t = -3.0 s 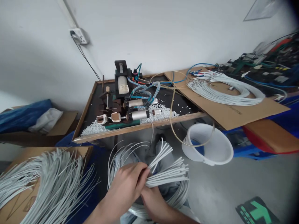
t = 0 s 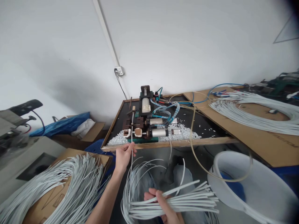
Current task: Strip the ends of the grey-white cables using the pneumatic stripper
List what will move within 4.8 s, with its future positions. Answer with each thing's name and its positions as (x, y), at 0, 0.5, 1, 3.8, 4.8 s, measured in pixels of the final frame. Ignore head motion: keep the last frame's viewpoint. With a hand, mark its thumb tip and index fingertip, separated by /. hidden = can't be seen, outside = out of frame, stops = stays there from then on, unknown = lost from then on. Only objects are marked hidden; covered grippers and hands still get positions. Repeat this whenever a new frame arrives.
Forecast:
single grey-white cable: hidden hidden hidden (167, 187) (131, 151)
left hand: (135, 143)/(136, 147) (135, 141)/(136, 145) (133, 150)/(136, 151) (160, 187)/(163, 190) (133, 145)/(134, 148)

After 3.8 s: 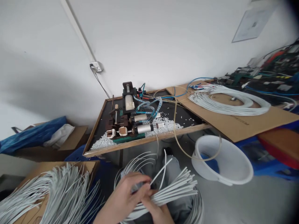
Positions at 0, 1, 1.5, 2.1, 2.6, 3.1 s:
bundle of grey-white cables: (161, 197) hidden hidden (157, 199) (160, 204) (164, 192)
single grey-white cable: (154, 179) (117, 152) (116, 153) (130, 159) hidden hidden
left hand: (147, 181)/(150, 182) (119, 145)/(120, 148) (118, 145)/(119, 149) (129, 162)/(131, 155) (131, 177)/(135, 174) (156, 190)/(158, 195)

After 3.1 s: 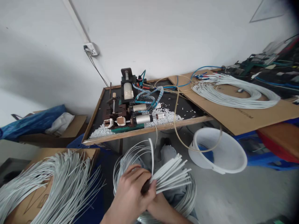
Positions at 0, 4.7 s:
left hand: (153, 179)/(155, 184) (134, 152)/(138, 148)

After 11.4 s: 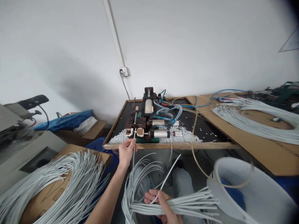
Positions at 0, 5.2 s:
bundle of grey-white cables: (171, 207) (171, 197)
left hand: (136, 138)/(135, 143) (171, 186)/(168, 197)
right hand: (160, 190)/(151, 191) (147, 195)/(146, 185)

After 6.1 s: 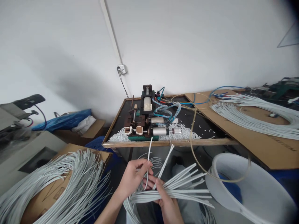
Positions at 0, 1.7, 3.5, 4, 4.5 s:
bundle of grey-white cables: (164, 194) (166, 200) hidden (167, 201) (168, 195)
single grey-white cable: (149, 162) (140, 148) hidden hidden hidden
single grey-white cable: hidden hidden (133, 145) (140, 150) hidden
single grey-white cable: hidden hidden hidden (164, 170) (142, 158)
left hand: (150, 161)/(152, 171) (140, 151)/(143, 151) (134, 139)/(136, 143) (140, 154)/(143, 153) (144, 155)/(147, 161)
right hand: (158, 177)/(148, 177) (157, 185)/(147, 186) unknown

